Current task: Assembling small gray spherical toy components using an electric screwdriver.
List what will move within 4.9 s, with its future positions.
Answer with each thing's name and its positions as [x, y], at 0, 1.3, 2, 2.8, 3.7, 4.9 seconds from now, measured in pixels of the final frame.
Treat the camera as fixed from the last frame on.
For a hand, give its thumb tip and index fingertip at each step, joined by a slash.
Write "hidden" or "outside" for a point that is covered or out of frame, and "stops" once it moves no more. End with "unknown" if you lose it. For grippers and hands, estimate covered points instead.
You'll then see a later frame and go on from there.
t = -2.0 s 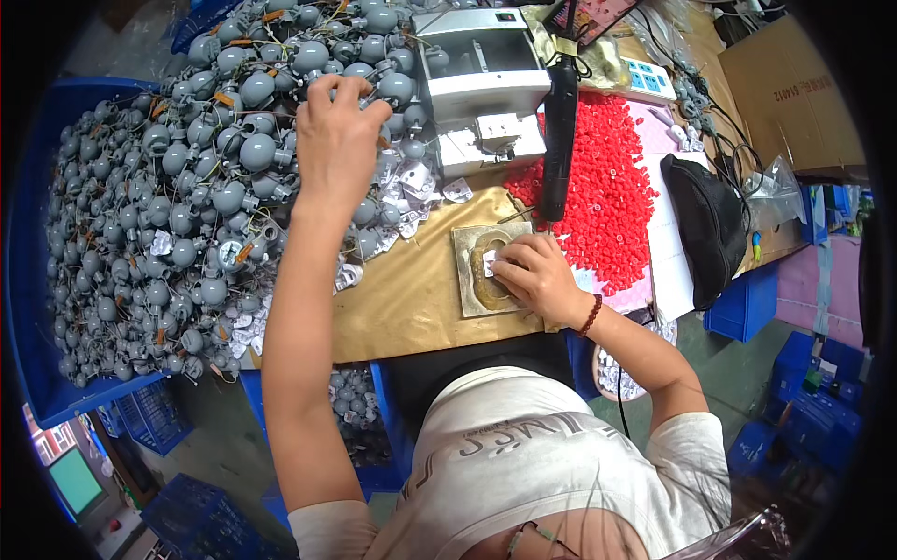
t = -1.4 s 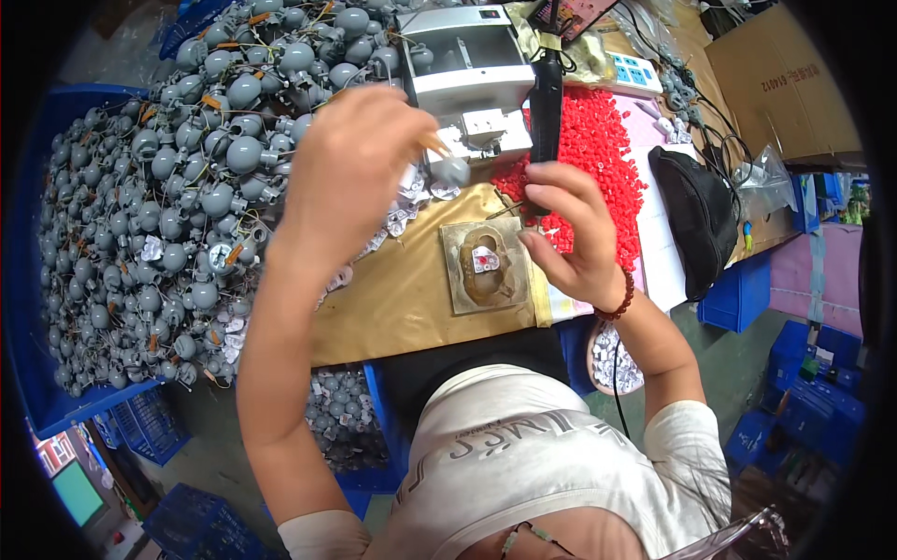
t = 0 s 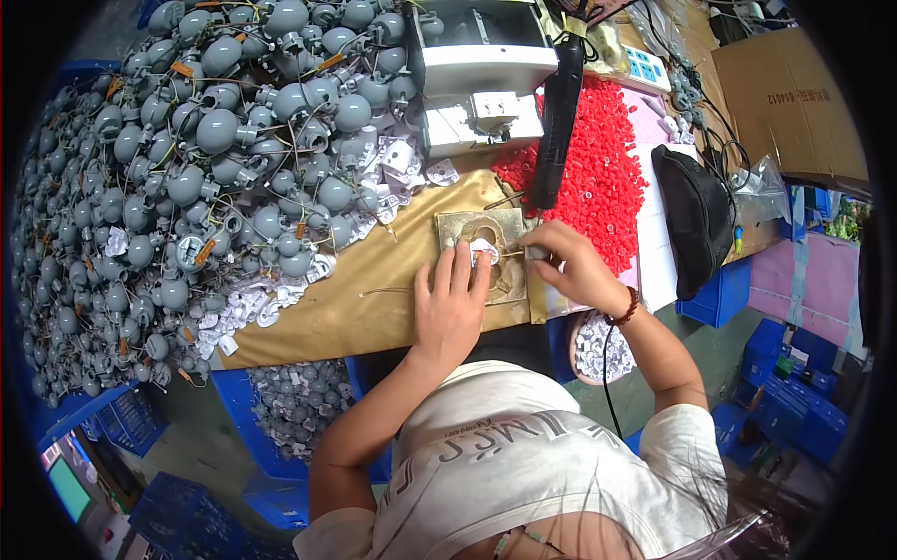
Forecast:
black electric screwdriver: [556, 123] [556, 123] [588, 26] [664, 120] [594, 197] [598, 162]
gray toy sphere with string: [537, 251] [491, 250] [489, 248] stops
left hand: [472, 298]/[485, 256] [481, 264]/[484, 235] stops
right hand: [539, 265]/[521, 244] [537, 175]/[558, 143] [497, 48]/[522, 9] [556, 105]/[606, 50] [513, 219]/[528, 146] [514, 172]/[547, 115]

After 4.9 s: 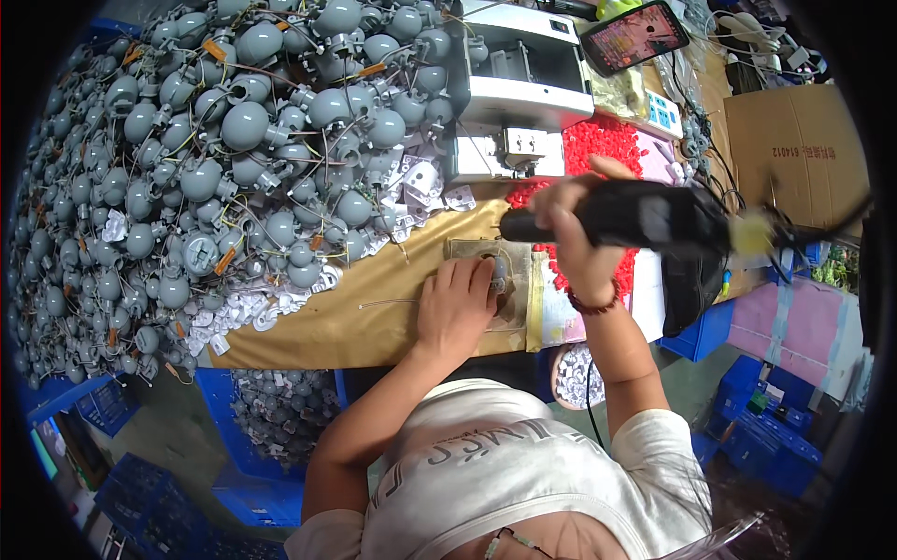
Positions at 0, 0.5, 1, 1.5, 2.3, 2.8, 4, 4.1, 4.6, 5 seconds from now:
black electric screwdriver: [624, 217] [568, 195] [605, 188] [587, 181] [736, 210] [607, 193] stops
left hand: [488, 295]/[488, 265] [489, 297]/[492, 273] [487, 296]/[492, 273] [486, 296]/[491, 272] [484, 294]/[486, 264] [485, 296]/[491, 268] [462, 235]/[468, 222] [463, 218]/[464, 211] [493, 295]/[492, 272] [478, 284]/[483, 249]
right hand: [541, 212]/[583, 164] [501, 202]/[534, 153] [533, 189]/[570, 133] [528, 186]/[559, 139] [667, 156]/[729, 123] [561, 239]/[587, 206] [561, 300]/[555, 288] [561, 301]/[556, 288] [536, 299]/[541, 295] [495, 300]/[493, 287]

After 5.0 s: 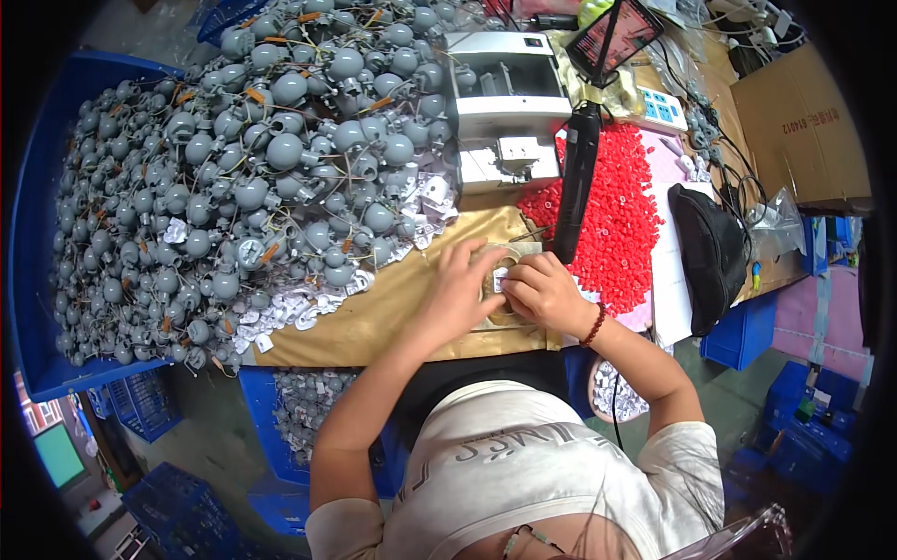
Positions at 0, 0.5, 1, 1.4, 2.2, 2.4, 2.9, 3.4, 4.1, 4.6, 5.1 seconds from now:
black electric screwdriver: [576, 179] [576, 179] [576, 179] [576, 179] [576, 179] [576, 179] [576, 179] [576, 179] [576, 179] [576, 179] [644, 102]
gray toy sphere with string: hidden hidden [316, 109] [368, 232] [484, 327] [488, 323] [569, 280] [533, 253] [510, 267] [511, 272] [512, 276]
left hand: [492, 282]/[494, 249] [332, 70]/[331, 35] [329, 126]/[335, 58] [379, 273]/[410, 175] [500, 343]/[501, 335] [496, 341]/[500, 330] [496, 317]/[507, 283] [494, 310]/[504, 285] [494, 300]/[497, 284] [502, 291]/[508, 263] [504, 288]/[507, 266]
right hand: [512, 299]/[507, 286] [524, 285]/[522, 265] [540, 242]/[536, 213] [444, 242]/[432, 175] [518, 304]/[508, 286] [516, 311]/[511, 294] [559, 297]/[550, 269] [533, 263]/[530, 249] [501, 281]/[521, 255] [562, 204]/[587, 179] [561, 105]/[589, 70]

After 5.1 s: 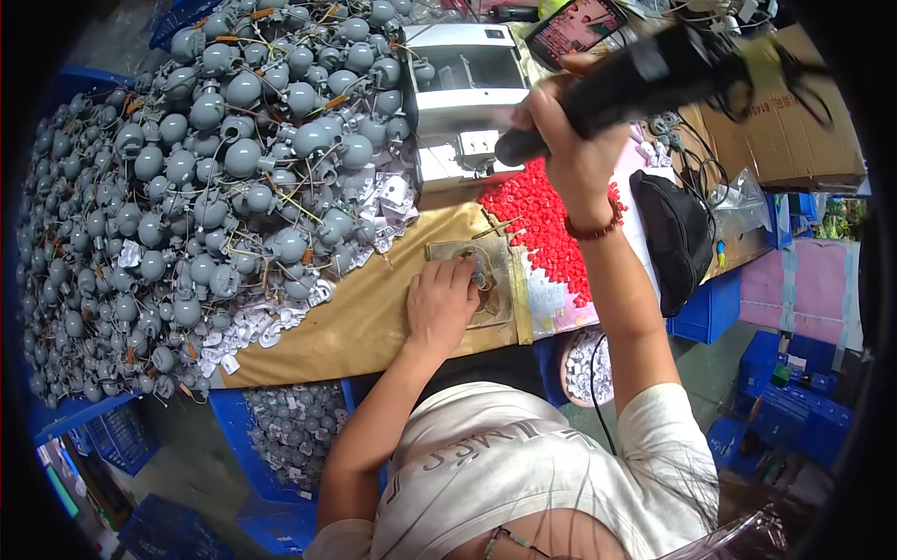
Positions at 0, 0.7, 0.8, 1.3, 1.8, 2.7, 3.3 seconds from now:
black electric screwdriver: [617, 91] [558, 194] [560, 212] [565, 297] [562, 255] [542, 165] [542, 165]
left hand: [470, 287]/[472, 264] [468, 288]/[468, 265] [468, 288]/[467, 266] [469, 291]/[471, 264] [469, 289]/[468, 262] [469, 293]/[473, 270] [271, 398]/[260, 388]
right hand: [528, 96]/[558, 60] [489, 231]/[502, 159] [490, 244]/[502, 173] [490, 302]/[512, 262] [491, 267]/[508, 231] [488, 243]/[489, 239] [463, 305]/[459, 301]

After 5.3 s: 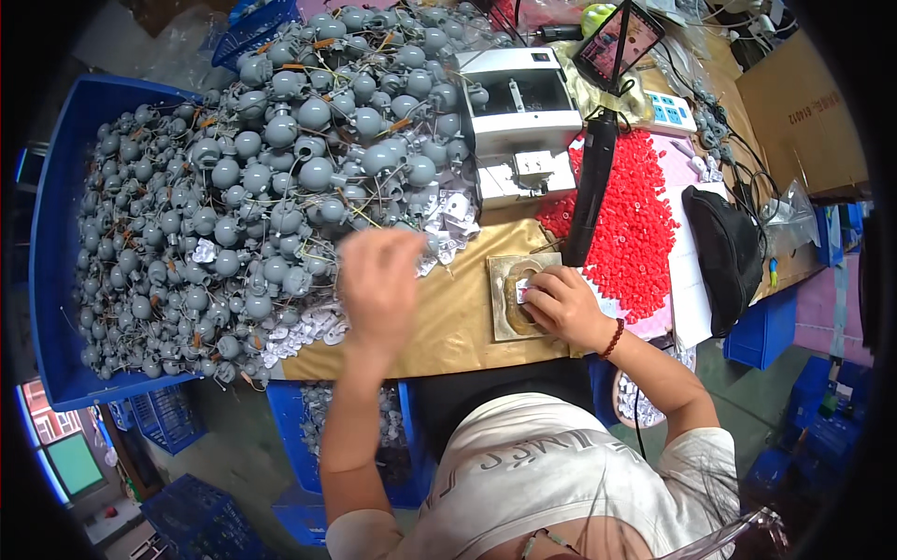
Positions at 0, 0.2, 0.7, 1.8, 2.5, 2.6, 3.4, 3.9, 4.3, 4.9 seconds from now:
gray toy sphere with string: hidden hidden hidden [310, 179] [345, 192] [348, 192] [494, 279] [489, 351] [506, 330] [526, 309]
left hand: [424, 266]/[433, 246] [315, 204]/[318, 189] [318, 220]/[321, 207] [307, 159]/[323, 149] [299, 165]/[326, 144] [301, 164]/[333, 143] [542, 376]/[544, 347] [514, 357]/[505, 334] [518, 334]/[512, 312] [513, 329]/[522, 297]
right hand: [531, 309]/[530, 298] [534, 304]/[530, 291] [537, 299]/[533, 284] [528, 300]/[524, 292] [445, 277]/[441, 250] [418, 272]/[416, 239] [512, 291]/[490, 284] [548, 343]/[533, 335] [541, 317]/[530, 298] [543, 312]/[533, 297]

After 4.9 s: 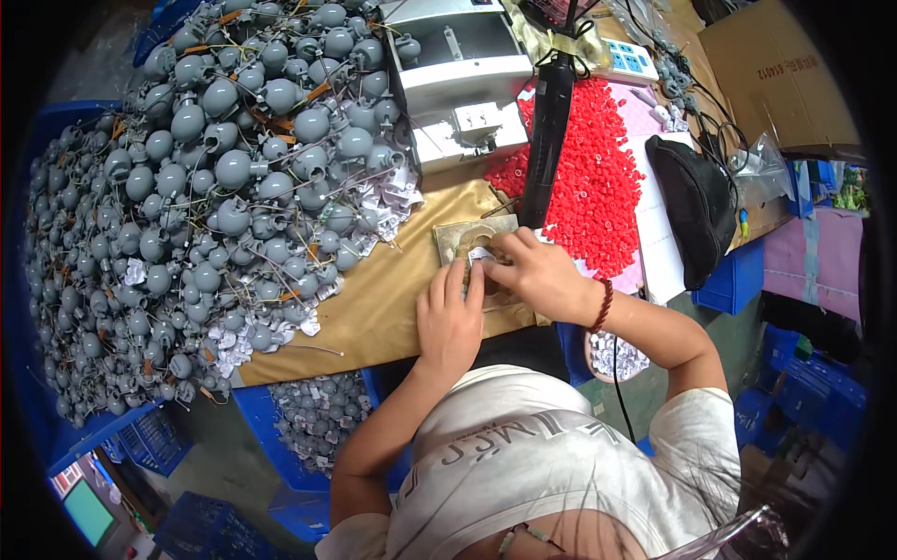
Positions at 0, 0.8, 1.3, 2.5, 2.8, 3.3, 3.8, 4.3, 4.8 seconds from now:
black electric screwdriver: [547, 140] [547, 140] [547, 140] [547, 140] [547, 140] [632, 129] [505, 36] [585, 184] [587, 231]
gray toy sphere with string: [483, 280] [509, 244] [503, 246] [484, 247] [487, 246] [486, 253] [483, 249] stops
left hand: [471, 303]/[477, 267] [469, 298]/[479, 268] [470, 298]/[480, 268] [472, 292]/[480, 269] [480, 272]/[480, 245] stops
right hand: [502, 281]/[490, 267] [516, 265]/[506, 262] [516, 258]/[499, 252] [490, 260]/[483, 233] [498, 248]/[494, 217] [544, 141]/[590, 107] [457, 74]/[465, 31] [504, 219]/[518, 145] [502, 250]/[520, 205]

